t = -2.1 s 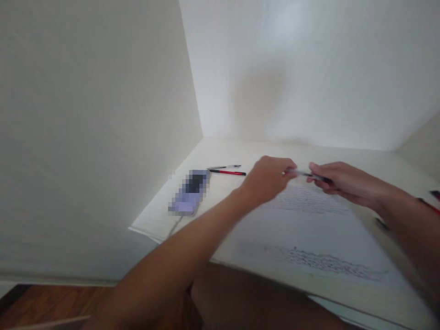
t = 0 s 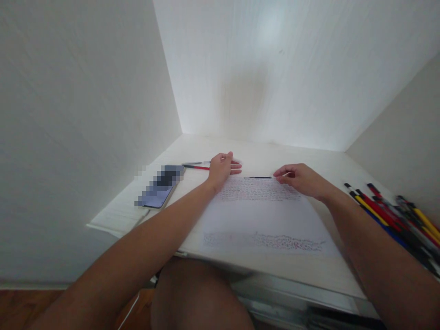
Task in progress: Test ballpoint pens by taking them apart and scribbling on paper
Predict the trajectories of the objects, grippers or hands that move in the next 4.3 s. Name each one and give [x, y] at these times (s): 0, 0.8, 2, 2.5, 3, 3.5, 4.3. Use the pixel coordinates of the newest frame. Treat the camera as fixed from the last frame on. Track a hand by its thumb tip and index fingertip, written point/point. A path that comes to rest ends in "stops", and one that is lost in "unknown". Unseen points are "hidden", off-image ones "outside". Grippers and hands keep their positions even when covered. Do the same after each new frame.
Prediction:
black ink refill: [260, 177] [261, 179] [258, 177] [257, 178] [259, 171] [275, 165] [293, 178]
left hand: [232, 152]/[233, 158] [255, 182]/[249, 180] [247, 177]/[248, 174] [244, 174]/[244, 176] [249, 172]/[248, 173] [259, 175]/[256, 171] [266, 217]/[268, 190]
right hand: [277, 178]/[274, 178] [287, 175]/[285, 173] [273, 177]/[268, 176] [271, 177]/[269, 182] [272, 170]/[269, 174] [263, 166]/[265, 173] [279, 187]/[279, 187]

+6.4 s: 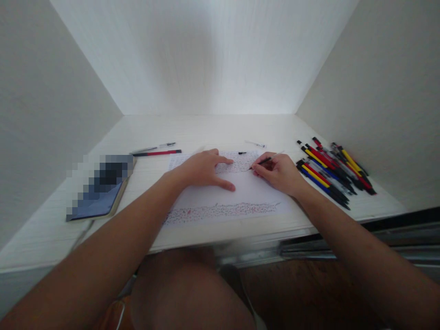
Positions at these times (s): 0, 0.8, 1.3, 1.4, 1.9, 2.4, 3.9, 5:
black ink refill: [263, 162] [264, 162] [265, 162] [265, 162] [271, 157] [211, 194] [217, 185] [236, 124]
left hand: [235, 190]/[232, 163] [234, 190]/[232, 163] [235, 190]/[232, 163] [235, 190]/[232, 163] [235, 185]/[233, 160] [222, 180]/[230, 161] [222, 155]/[223, 153] [206, 151]/[207, 152]
right hand: [252, 167]/[254, 168] [253, 167]/[254, 168] [254, 167]/[254, 167] [254, 167]/[254, 168] [256, 161]/[259, 163] [197, 201]/[200, 205] [203, 189]/[203, 187] [226, 124]/[224, 131]

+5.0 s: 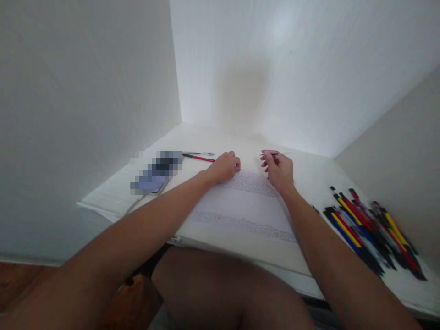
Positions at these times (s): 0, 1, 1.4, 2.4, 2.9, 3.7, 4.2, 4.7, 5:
clear pen barrel: hidden hidden hidden hidden [241, 153] [244, 157] [251, 164] [260, 169] [261, 169]
black ink refill: [274, 154] [265, 159] [262, 160] [267, 159] [268, 160] [275, 156] [273, 157] [275, 160] [270, 162]
left hand: [238, 168]/[238, 170] [246, 160]/[248, 162] [248, 162]/[249, 164] [236, 169]/[239, 165] [240, 156]/[246, 147] [244, 154]/[242, 153] [252, 164]/[249, 164] [258, 172]/[255, 174] [258, 174]/[258, 176]
right hand: [265, 152]/[260, 157] [256, 158]/[255, 161] [253, 160]/[252, 164] [257, 159]/[259, 158] [257, 159]/[259, 158] [263, 151]/[266, 155] [261, 156]/[261, 158] [266, 151]/[286, 141] [264, 151]/[269, 144]

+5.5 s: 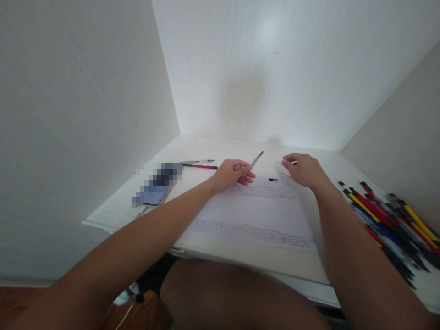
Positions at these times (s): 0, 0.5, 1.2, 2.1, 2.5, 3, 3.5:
clear pen barrel: [252, 163] [244, 162] [230, 155] [228, 156] [237, 160] [236, 159] [238, 162]
black ink refill: [260, 155] [255, 156] [236, 146] [233, 147] [243, 154] [241, 154] [247, 159]
small black pen tip: [273, 179] [273, 179] [273, 179] [268, 179] [252, 174] stops
clear pen cap: hidden [282, 174] [287, 158] [275, 167] [271, 160] [274, 159] [274, 159]
left hand: [252, 168]/[252, 169] [243, 163]/[245, 165] [229, 156]/[232, 157] [248, 162]/[232, 163] [254, 175]/[238, 166] [253, 177]/[239, 166] [255, 177]/[243, 168]
right hand: [282, 162]/[281, 162] [294, 179]/[289, 180] [280, 162]/[281, 164] [272, 178]/[280, 178] [254, 175]/[270, 175] [252, 172]/[270, 173] [251, 172]/[269, 173]

